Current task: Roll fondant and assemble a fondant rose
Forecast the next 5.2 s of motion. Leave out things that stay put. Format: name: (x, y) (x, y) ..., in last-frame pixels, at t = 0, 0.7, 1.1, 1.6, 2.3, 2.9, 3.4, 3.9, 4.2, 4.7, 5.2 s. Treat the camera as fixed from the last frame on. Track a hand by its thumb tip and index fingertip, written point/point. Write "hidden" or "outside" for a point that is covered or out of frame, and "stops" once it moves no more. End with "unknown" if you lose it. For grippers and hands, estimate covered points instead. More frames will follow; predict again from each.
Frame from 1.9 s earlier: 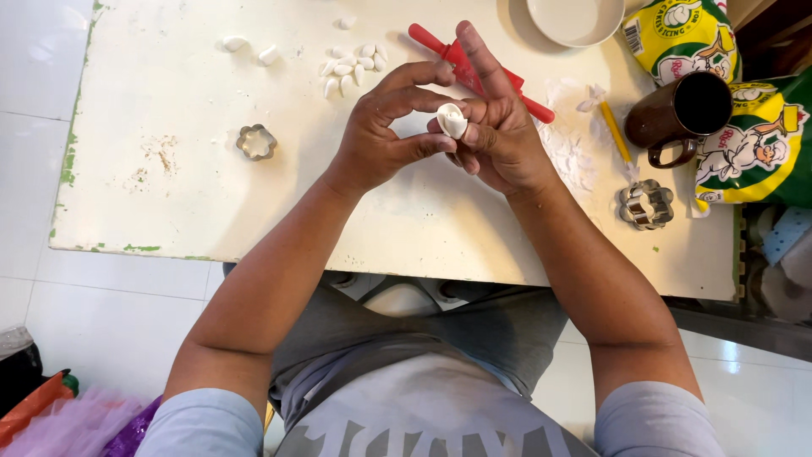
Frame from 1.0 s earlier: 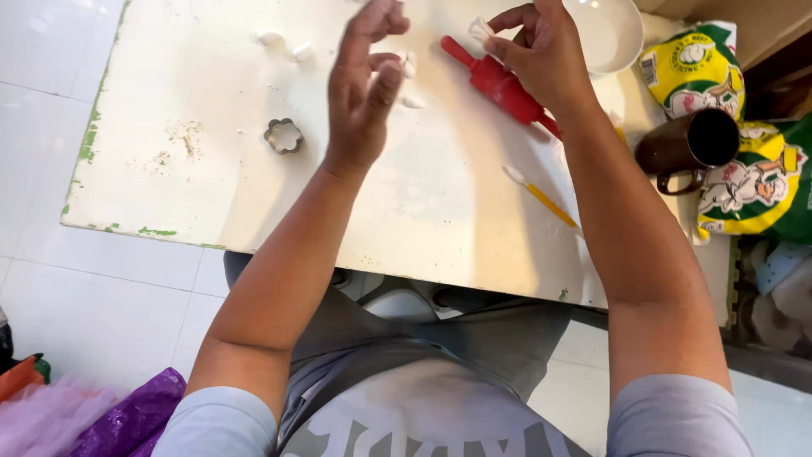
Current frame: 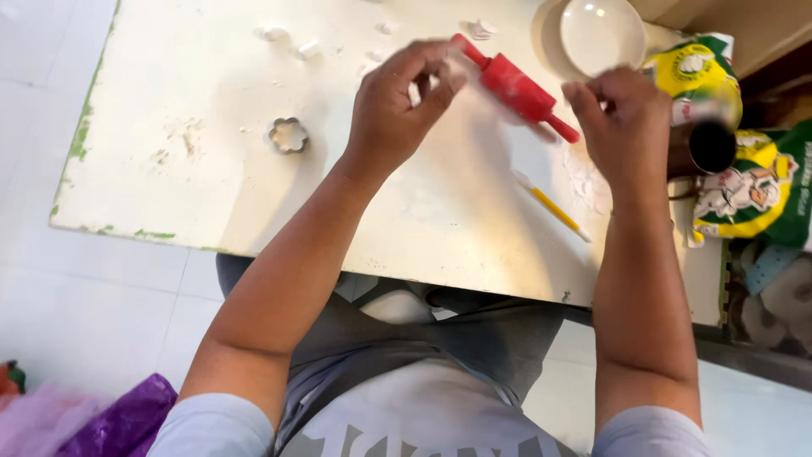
thin yellow modelling tool: (552, 207) (581, 218) (595, 178) stops
left hand: (458, 77)/(457, 54) (425, 116)/(424, 98) (496, 124)/(493, 112) (535, 233)/(542, 233) (504, 127)/(514, 102) (495, 113)/(509, 104) (487, 121)/(484, 123) (480, 117)/(485, 111) (493, 120)/(506, 105) (500, 124)/(511, 117) (503, 119)/(524, 88)
right hand: (571, 86)/(584, 107) (600, 231)/(602, 216) (626, 150)/(614, 123) (592, 109)/(597, 116) (509, 112)/(505, 125) (509, 104)/(501, 115) (494, 113)/(491, 123) (499, 106)/(473, 132) (510, 109)/(485, 120) (514, 107)/(492, 124) (533, 109)/(503, 139)

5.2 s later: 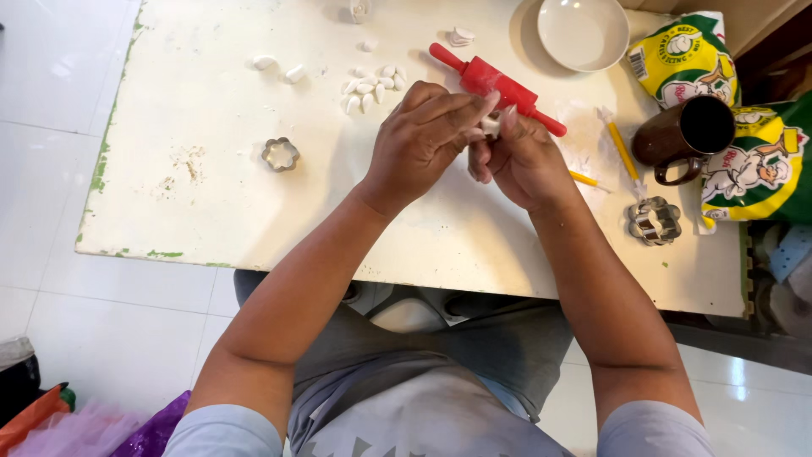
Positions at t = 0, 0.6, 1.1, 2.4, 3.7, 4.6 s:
left hand: (479, 126)/(490, 95) (476, 128)/(485, 118) (470, 124)/(482, 119) (485, 135)/(488, 119) (478, 129)/(491, 116) (478, 126)/(484, 111)
right hand: (508, 114)/(484, 146) (494, 108)/(481, 130) (490, 113)/(479, 123) (493, 121)/(494, 134) (491, 123)/(488, 136) (481, 126)/(470, 144)

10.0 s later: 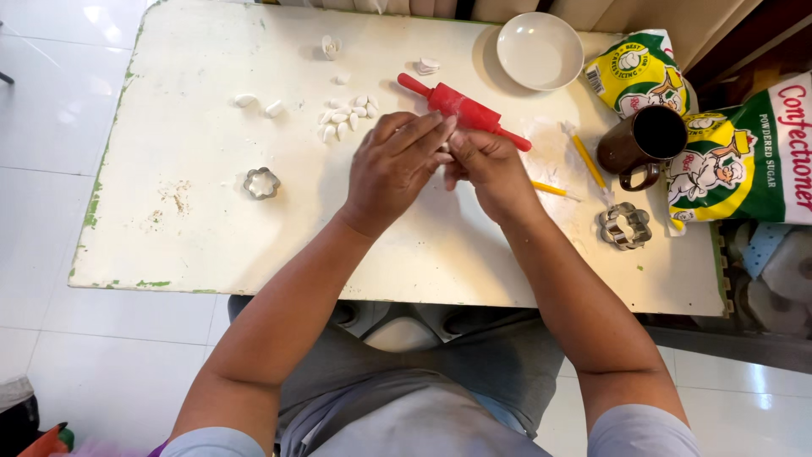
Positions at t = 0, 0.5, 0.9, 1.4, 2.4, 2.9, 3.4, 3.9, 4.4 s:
left hand: (447, 153)/(447, 127) (449, 153)/(453, 118) (439, 149)/(448, 133) (437, 151)/(438, 142) (439, 150)/(443, 145) (439, 152)/(445, 134) (442, 153)/(450, 134) stops

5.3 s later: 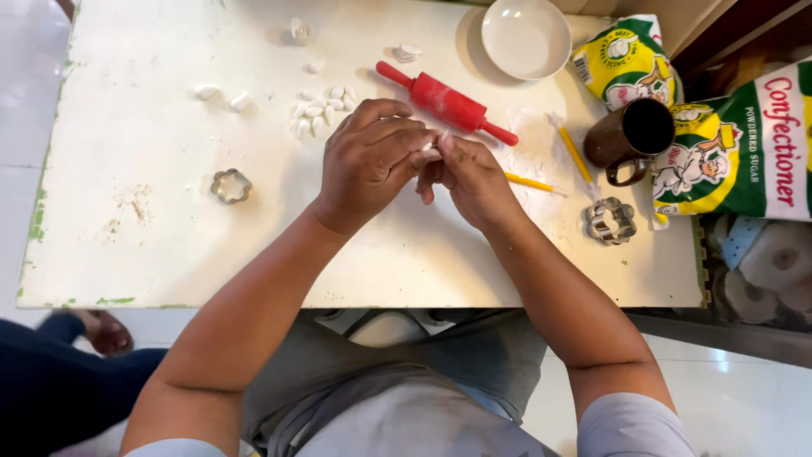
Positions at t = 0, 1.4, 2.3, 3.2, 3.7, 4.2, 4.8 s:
small white fondant petal: (429, 147) (437, 128) (439, 141) (435, 144) (424, 137) (433, 139) (433, 146)
left hand: (430, 149)/(431, 138) (435, 132)/(450, 102) (441, 143)/(448, 123) (441, 145)/(449, 113) (432, 134)/(438, 121) (429, 142)/(438, 122) (432, 141)/(439, 127)
right hand: (447, 137)/(420, 157) (442, 135)/(427, 142) (442, 139)/(427, 163) (443, 137)/(434, 145) (434, 142)/(426, 152) (441, 137)/(422, 148) (439, 145)/(427, 157)

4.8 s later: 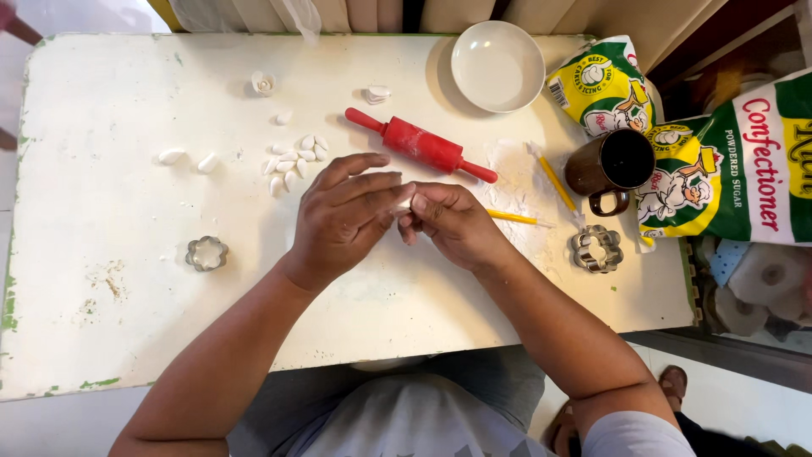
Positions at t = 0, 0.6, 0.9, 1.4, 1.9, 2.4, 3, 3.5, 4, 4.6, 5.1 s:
small white fondant petal: (406, 203) (400, 197) (408, 199) (401, 203) (383, 199) (394, 191) (393, 187) (393, 198) (397, 189) hidden hidden
left hand: (403, 203)/(409, 189) (403, 199)/(409, 184) (402, 202)/(414, 188) (402, 205)/(409, 193) (389, 210)/(389, 186) (394, 198)/(394, 191) (384, 194)/(393, 176) (400, 211)/(408, 184) (393, 201)/(402, 163) (394, 201)/(406, 166) (399, 207)/(412, 172)
right hand: (412, 198)/(402, 210) (410, 195)/(402, 200) (414, 196)/(406, 203) (406, 199)/(399, 202) (391, 193)/(379, 209) (400, 186)/(388, 204) (408, 177)/(380, 194) (402, 187)/(392, 199) (406, 186)/(399, 200) (403, 191)/(382, 212) (409, 178)/(392, 194)

